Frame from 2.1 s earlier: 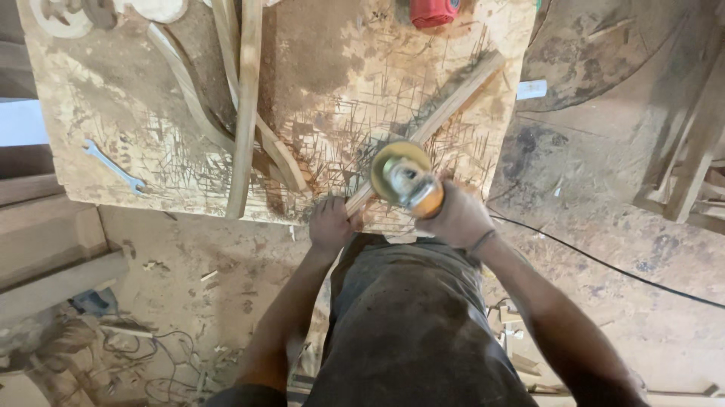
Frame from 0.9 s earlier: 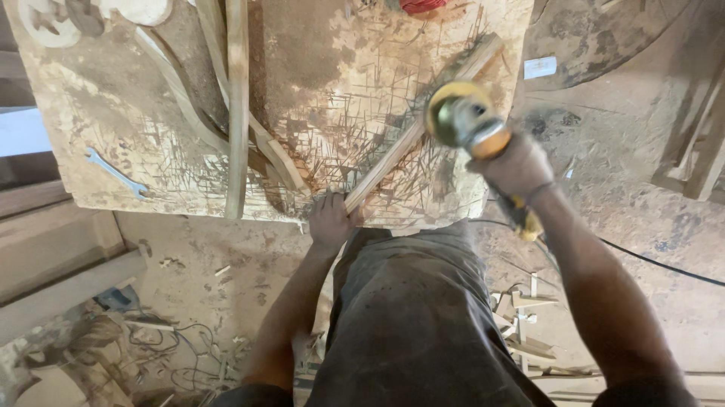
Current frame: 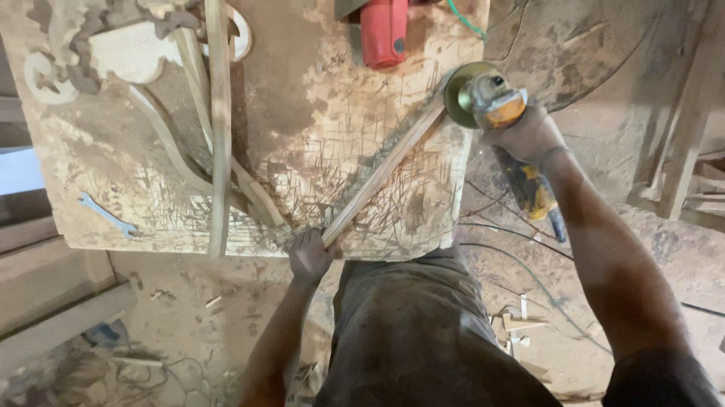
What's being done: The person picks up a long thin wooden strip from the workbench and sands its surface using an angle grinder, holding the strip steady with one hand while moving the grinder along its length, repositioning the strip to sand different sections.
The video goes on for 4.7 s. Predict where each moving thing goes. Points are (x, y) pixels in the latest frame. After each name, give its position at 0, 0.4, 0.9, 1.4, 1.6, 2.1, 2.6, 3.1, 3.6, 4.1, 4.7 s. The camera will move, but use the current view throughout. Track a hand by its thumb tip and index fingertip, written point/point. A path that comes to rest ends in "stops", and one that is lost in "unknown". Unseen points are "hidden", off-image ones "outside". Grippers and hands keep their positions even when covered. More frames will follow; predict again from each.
orange angle grinder: (505, 114) (463, 165) (557, 155) (586, 257) (586, 252) (584, 221) (589, 235) (595, 234) (585, 223) (567, 210) (539, 207)
long thin curved wooden strip: (389, 166) (375, 185) (375, 178) (394, 142) (376, 144) (370, 183) (393, 175) (286, 153) (341, 210) (382, 183) (385, 189)
left hand: (334, 237)/(321, 236) (332, 239)/(320, 235) (343, 237)/(319, 228) (403, 148)/(396, 147) (384, 149)/(386, 134) (390, 179)/(368, 157) (407, 173)/(398, 155) (252, 151)/(276, 134) (300, 221)/(302, 213) (349, 221)/(371, 221) (363, 223)/(352, 208)
right hand: (475, 144)/(486, 136) (453, 188)/(467, 170) (536, 166)/(539, 154) (583, 248)/(585, 238) (585, 251)/(585, 240) (580, 219)/(583, 199) (584, 234)/(585, 216) (593, 232)/(593, 213) (581, 221)/(579, 203) (558, 210)/(553, 196) (527, 210)/(526, 192)

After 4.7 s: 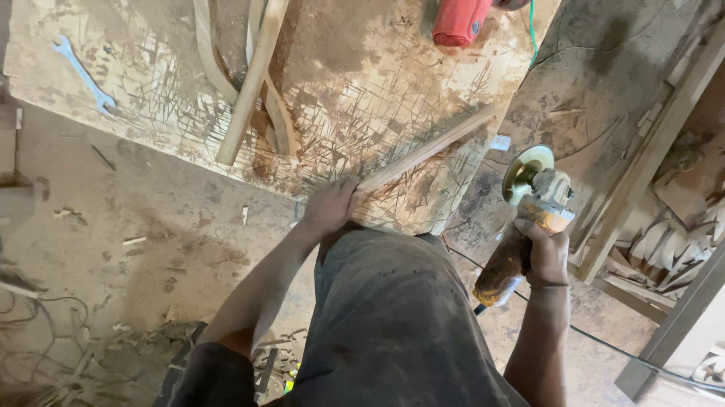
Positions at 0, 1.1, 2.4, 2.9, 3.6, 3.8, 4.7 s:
orange angle grinder: (532, 224) (469, 190) (512, 159) (517, 157) (480, 177) (524, 150) (537, 151)
left hand: (363, 195)/(355, 178) (356, 202)/(339, 191) (350, 196)/(337, 189) (347, 201)/(327, 188) (353, 197)/(334, 189) (355, 195)/(335, 185) (354, 197)/(339, 185)
right hand: (523, 223)/(524, 209) (452, 203)/(466, 188) (487, 174)/(494, 168) (494, 174)/(499, 167) (463, 193)/(476, 183) (502, 160)/(511, 155) (513, 160)/(518, 160)

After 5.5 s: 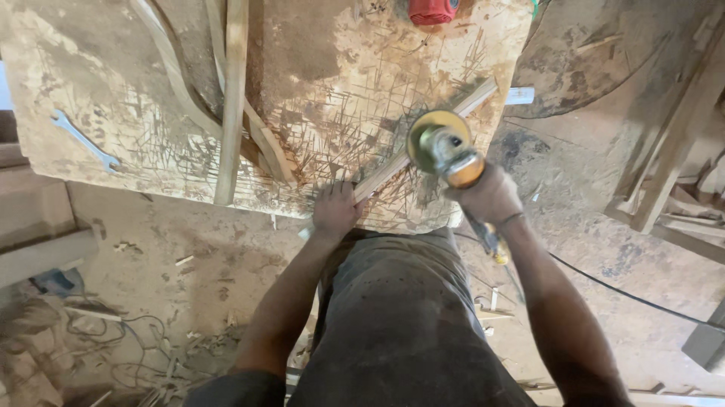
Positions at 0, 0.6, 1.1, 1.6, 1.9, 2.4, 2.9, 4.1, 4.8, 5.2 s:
orange angle grinder: (464, 172) (441, 195) (546, 119) (484, 168) (555, 115) (558, 202) (458, 198) (438, 181) (524, 139) (415, 195)
long thin curved wooden strip: (397, 164) (383, 170) (397, 156) (389, 163) (393, 160) (397, 171) (371, 171) (357, 172) (368, 162) (348, 177)
left hand: (364, 199)/(348, 190) (362, 199)/(345, 190) (360, 197)/(341, 192) (357, 202)/(339, 197) (359, 199)/(341, 194) (350, 222)/(346, 190) (312, 209)/(312, 200) (298, 206)/(297, 199) (291, 205)/(294, 189) (293, 205)/(292, 199)
right hand: (445, 193)/(463, 174) (434, 210)/(455, 185) (517, 138)/(528, 131) (469, 187)/(484, 167) (532, 130)/(540, 127) (540, 204)/(545, 183) (438, 218)/(447, 202) (419, 202)/(435, 187) (498, 157)/(525, 147) (402, 218)/(410, 197)

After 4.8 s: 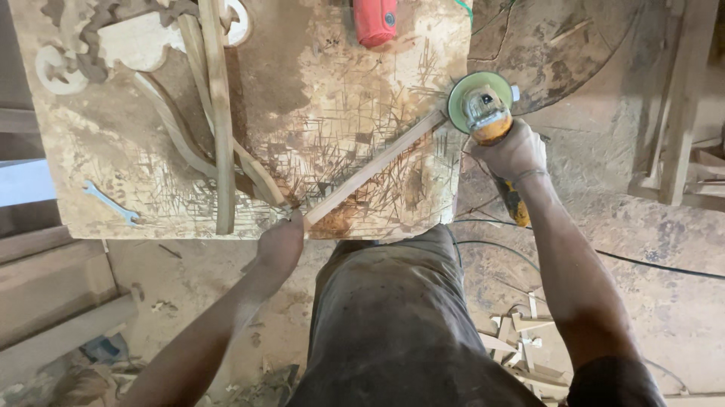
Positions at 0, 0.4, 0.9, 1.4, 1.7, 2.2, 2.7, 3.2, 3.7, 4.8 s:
orange angle grinder: (493, 130) (400, 201) (464, 149) (421, 186) (413, 187) (523, 138) (573, 197) (563, 201) (559, 201) (472, 137)
long thin curved wooden strip: (357, 181) (341, 198) (357, 185) (349, 187) (347, 190) (358, 189) (374, 163) (374, 168) (373, 176) (359, 186)
left hand: (292, 233)/(292, 218) (294, 232)/(292, 227) (297, 236)/(296, 230) (297, 230)/(296, 225) (297, 235)/(297, 226) (324, 242)/(305, 227) (337, 211)/(328, 200) (344, 223)/(339, 222) (343, 226)/(327, 226) (303, 236)/(303, 229)
right hand: (473, 151)/(498, 137) (391, 224)/(398, 204) (447, 170)/(465, 158) (406, 206)/(418, 192) (403, 211)/(414, 193) (500, 149)/(515, 141) (564, 196)/(566, 185) (560, 199)/(562, 185) (553, 203)/(553, 187) (449, 161)/(462, 145)

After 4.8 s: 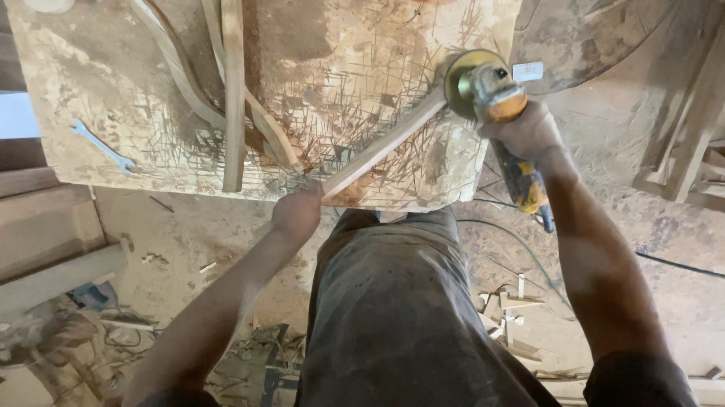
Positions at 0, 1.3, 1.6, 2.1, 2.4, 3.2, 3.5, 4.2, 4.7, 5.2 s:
orange angle grinder: (505, 111) (462, 134) (470, 136) (448, 157) (468, 136) (461, 143) (492, 116) (491, 174) (421, 192) (462, 154)
long thin curved wooden strip: (374, 154) (365, 158) (370, 155) (366, 158) (369, 157) (368, 158) (369, 153) (401, 139) (410, 130) (397, 144)
left hand: (310, 201)/(311, 194) (309, 195)/(306, 188) (309, 199)/(308, 192) (314, 199)/(316, 192) (316, 202)/(315, 193) (321, 201)/(317, 192) (314, 202)/(313, 191) (345, 204)/(335, 181) (328, 208)/(329, 205) (328, 208)/(327, 205)
right hand: (477, 135)/(492, 119) (444, 164)/(457, 151) (450, 163)/(464, 146) (435, 181)/(445, 155) (450, 159)/(464, 140) (446, 167)/(457, 146) (474, 139)/(489, 129) (471, 188)/(475, 178) (411, 215)/(421, 193) (441, 183)/(454, 167)

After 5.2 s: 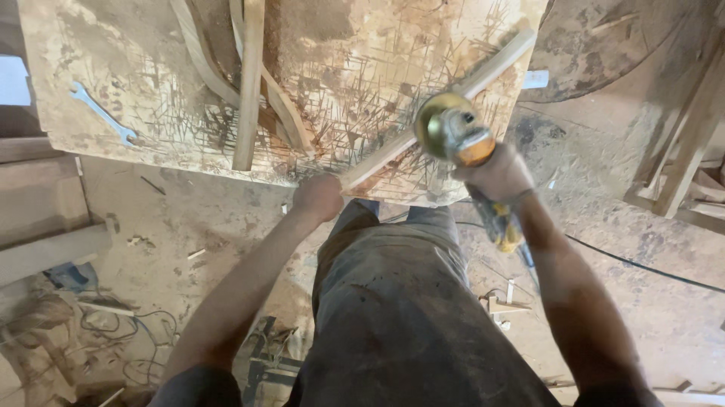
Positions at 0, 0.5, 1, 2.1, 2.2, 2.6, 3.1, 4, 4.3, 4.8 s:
orange angle grinder: (476, 151) (495, 135) (483, 147) (417, 182) (435, 172) (598, 62) (422, 181) (428, 183) (579, 73) (584, 153)
long thin curved wooden strip: (408, 138) (412, 135) (407, 136) (413, 131) (421, 123) (404, 129) (408, 128) (405, 133) (407, 131) (414, 117)
left hand: (334, 198)/(332, 195) (336, 203)/(334, 195) (333, 202)/(330, 199) (328, 195)/(323, 190) (326, 194)/(321, 191) (315, 188)/(312, 186) (313, 196)/(309, 193) (313, 208)/(307, 198) (318, 208)/(315, 200) (334, 169)/(325, 140)
right hand: (453, 179)/(466, 165) (468, 161)/(483, 148) (462, 172)/(474, 156) (416, 204)/(429, 185) (427, 197)/(442, 179) (568, 93)/(590, 81) (418, 203)/(433, 181) (428, 207)/(439, 178) (553, 96)/(567, 96) (570, 153)/(573, 135)

